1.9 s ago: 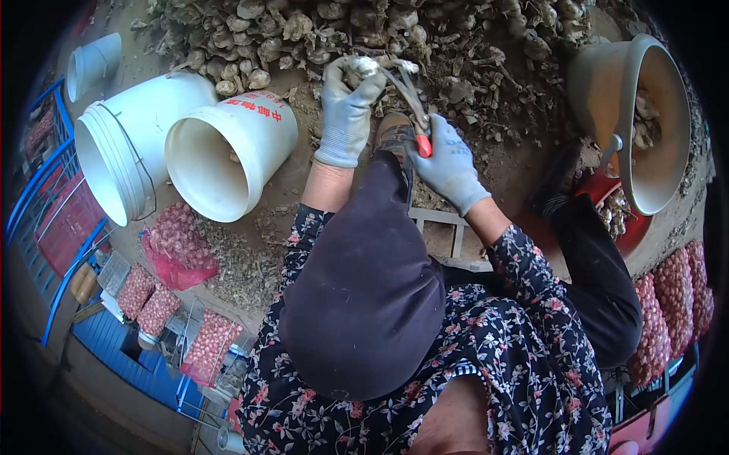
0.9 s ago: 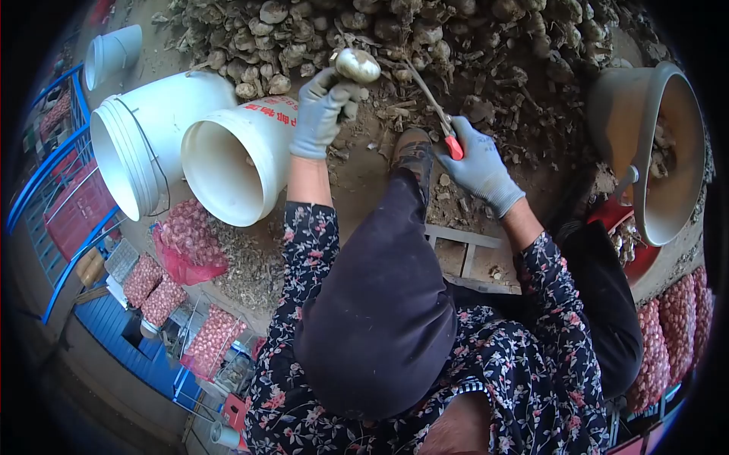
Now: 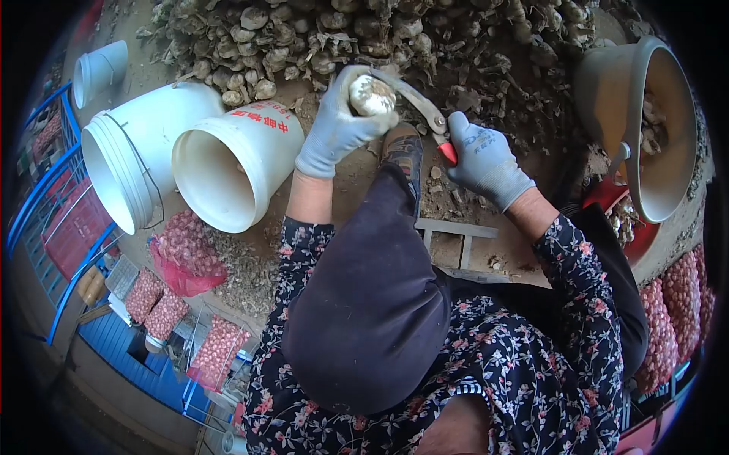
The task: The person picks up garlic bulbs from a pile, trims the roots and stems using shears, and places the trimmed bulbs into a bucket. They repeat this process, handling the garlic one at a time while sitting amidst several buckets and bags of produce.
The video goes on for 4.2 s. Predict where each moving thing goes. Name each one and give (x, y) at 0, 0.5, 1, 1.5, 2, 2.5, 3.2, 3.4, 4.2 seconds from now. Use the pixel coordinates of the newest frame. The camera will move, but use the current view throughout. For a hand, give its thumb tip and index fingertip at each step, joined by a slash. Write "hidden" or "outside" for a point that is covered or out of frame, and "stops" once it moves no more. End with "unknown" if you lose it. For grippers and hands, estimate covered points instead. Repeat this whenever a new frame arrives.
red-handled metal shears: (439, 123) (437, 135) (445, 129) (433, 154) (455, 134) (415, 142) (433, 146) (435, 138) (443, 149)
garlic bulb: (371, 96) (374, 109) (381, 124) (377, 123) (212, 165) hidden hidden hidden hidden
garlic bulb: hidden hidden hidden hidden (318, 68) (331, 72) (378, 96) (368, 96) (381, 119)
left hand: (394, 120)/(381, 74) (395, 141)/(385, 92) (387, 151)/(401, 119) (395, 149)/(379, 100) (232, 154)/(206, 153) (340, 81)/(316, 65) (390, 119)/(377, 77) (388, 118)/(375, 75) (400, 145)/(392, 105)
right hand: (443, 155)/(458, 133) (443, 161)/(455, 132) (458, 158)/(467, 139) (442, 180)/(452, 158) (453, 165)/(467, 153) (417, 165)/(431, 151) (426, 172)/(444, 159) (438, 166)/(452, 147) (453, 175)/(463, 152)

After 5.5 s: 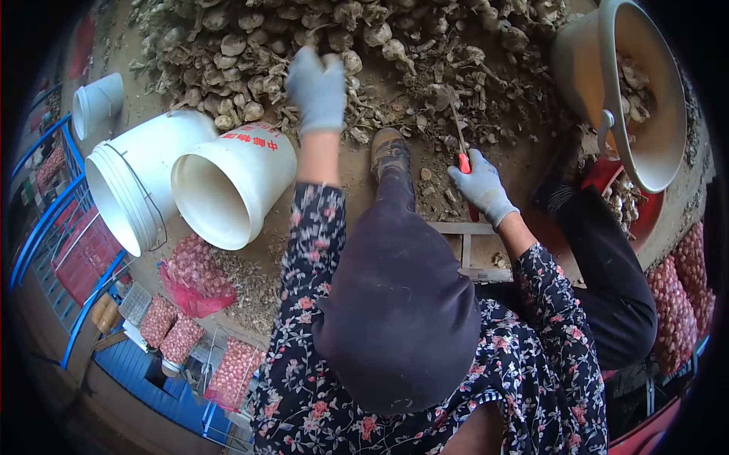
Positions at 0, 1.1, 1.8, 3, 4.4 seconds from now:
red-handled metal shears: (461, 143) (402, 162) (424, 172) (433, 176) (419, 163)
garlic bulb: hidden (323, 129) (356, 140) hidden hidden
left hand: (333, 62)/(319, 61) (355, 153)/(299, 104) (375, 169)/(342, 115) (234, 178)/(219, 168) (367, 150)/(352, 110)
right hand: (451, 170)/(465, 162) (405, 195)/(423, 162) (425, 200)/(440, 170) (423, 206)/(433, 206) (425, 193)/(439, 161)

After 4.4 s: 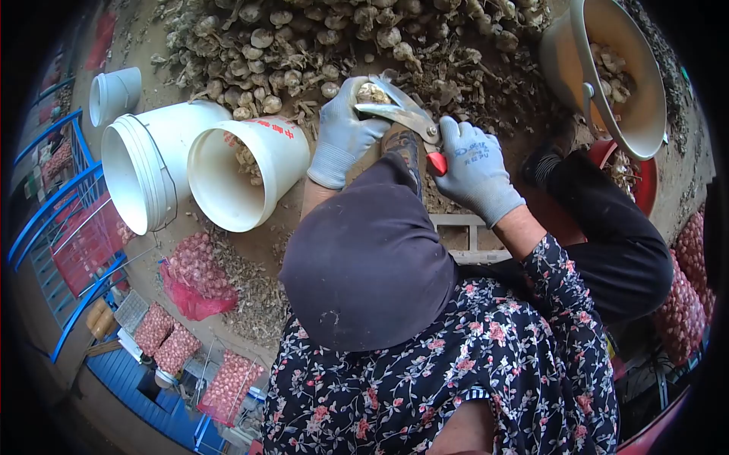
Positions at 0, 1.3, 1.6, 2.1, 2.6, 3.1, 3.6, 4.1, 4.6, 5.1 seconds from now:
red-handled metal shears: (431, 132) (463, 138) (474, 138) (446, 129) (449, 145) (450, 142) (457, 148) (444, 149) (456, 162) (463, 147)
garlic bulb: hidden hidden hidden (372, 71) (373, 84) (387, 91) (397, 105) (392, 106) (391, 123) (221, 177)
left hand: (386, 117)/(374, 83) (245, 171)/(212, 175) (394, 49)/(365, 49) (386, 80)/(360, 67) (384, 93)/(379, 77) (402, 117)/(387, 74) (411, 134)/(399, 83) (409, 126)/(400, 97) (405, 148)/(402, 110) (255, 148)/(235, 140)
right hand: (437, 159)/(447, 131) (449, 164)/(458, 173) (459, 161)/(468, 167) (444, 153)/(458, 140) (435, 168)/(455, 170) (447, 167)/(461, 148) (454, 174)/(471, 147) (450, 178)/(461, 161) (459, 184)/(470, 164) (461, 171)/(475, 170)

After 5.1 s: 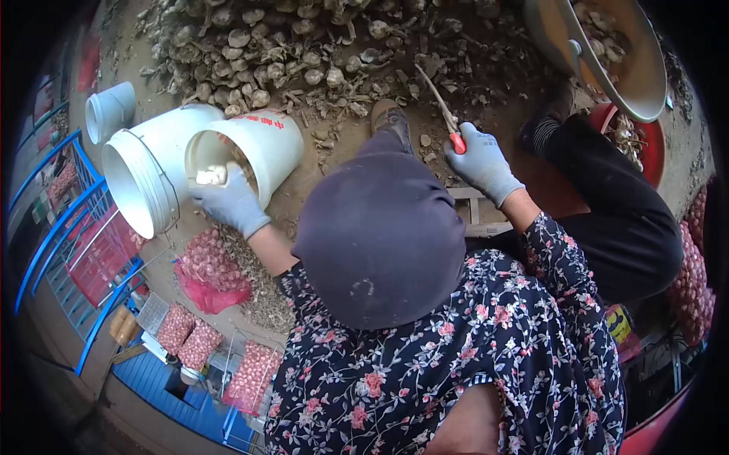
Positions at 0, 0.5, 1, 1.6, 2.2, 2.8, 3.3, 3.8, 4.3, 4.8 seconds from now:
red-handled metal shears: (449, 119) (454, 122) (429, 96) (428, 116) (425, 112) (443, 122) (448, 104) (420, 111) (427, 137) (429, 128)
garlic bulb: hidden hidden (376, 63) (369, 74) (371, 80) hidden hidden hidden hidden hidden
garlic bulb: hidden hidden hidden hidden hidden hidden (344, 35) (347, 84) (357, 97) (358, 99)
left hand: (240, 145)/(222, 140) (385, 42)/(376, 23) (385, 74)/(366, 54) (379, 96)/(373, 56) (389, 93)/(373, 67) (321, 58)/(307, 49) (359, 42)/(346, 27) (376, 109)/(338, 64) (382, 124)/(360, 83) (382, 122)/(349, 77)
right hand: (449, 144)/(465, 142) (449, 143)/(465, 141) (425, 120)/(440, 120) (421, 144)/(441, 119) (429, 141)/(441, 128) (438, 145)/(454, 140) (443, 127)/(457, 118) (426, 138)/(438, 107) (430, 169)/(440, 147) (440, 156)/(448, 128)

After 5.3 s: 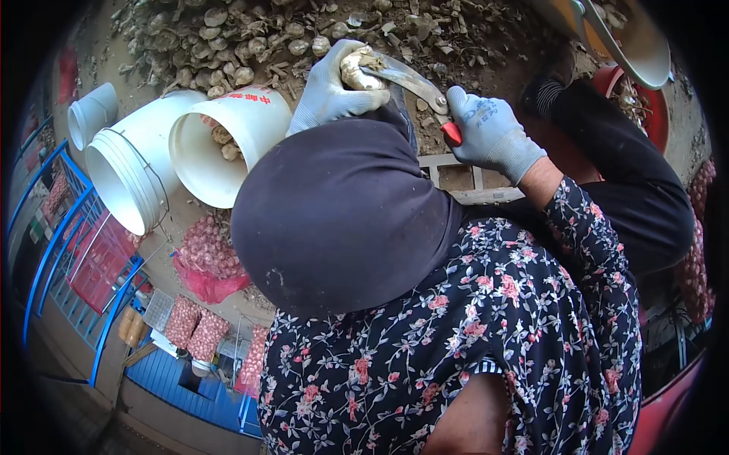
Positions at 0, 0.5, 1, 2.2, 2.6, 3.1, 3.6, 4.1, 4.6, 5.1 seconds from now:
red-handled metal shears: (439, 101) (444, 123) (459, 101) (400, 104) (394, 97) (412, 82) (381, 60) (356, 49) (400, 54) (389, 57)
garlic bulb: (363, 71) (365, 94) (364, 84) (276, 73) (310, 62) hidden hidden hidden hidden hidden
garlic bulb: hidden hidden hidden hidden hidden hidden (218, 20) (268, 41) (287, 38) (300, 41)
left hand: (382, 93)/(368, 52) (370, 115)/(384, 91) (375, 103)/(378, 63) (276, 102)/(276, 58) (316, 82)/(310, 51) (195, 79)/(176, 78) (232, 14)/(214, 12) (288, 51)/(267, 22) (311, 53)/(274, 14) (317, 64)/(259, 12)
right hand: (452, 133)/(459, 106) (455, 152)/(462, 129) (462, 127)/(473, 114) (403, 137)/(420, 117) (388, 132)/(405, 132) (409, 114)/(422, 116) (383, 82)/(394, 69) (374, 79)/(380, 56) (412, 83)/(422, 54) (408, 86)/(410, 56)

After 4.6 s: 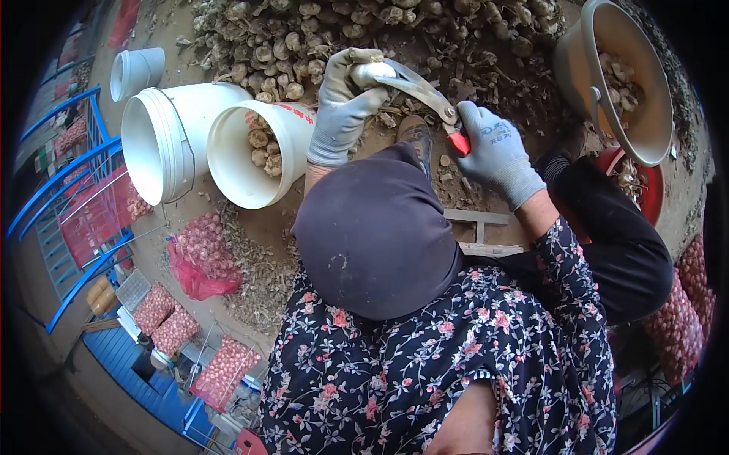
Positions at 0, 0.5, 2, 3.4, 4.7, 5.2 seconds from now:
red-handled metal shears: (448, 114) (437, 113) (457, 148) (411, 109) (421, 116) (431, 133)
garlic bulb: hidden hidden hidden (368, 76) (381, 88) hidden
left hand: (385, 93)/(366, 50) (381, 103)/(350, 43) (298, 81)/(290, 77) (376, 86)/(365, 68) (380, 100)/(382, 80) (373, 91)/(370, 83)
right hand: (452, 139)/(465, 118) (446, 141)/(454, 117) (457, 167)/(467, 158) (406, 127)/(415, 119) (415, 139)/(422, 143) (428, 151)/(440, 155)

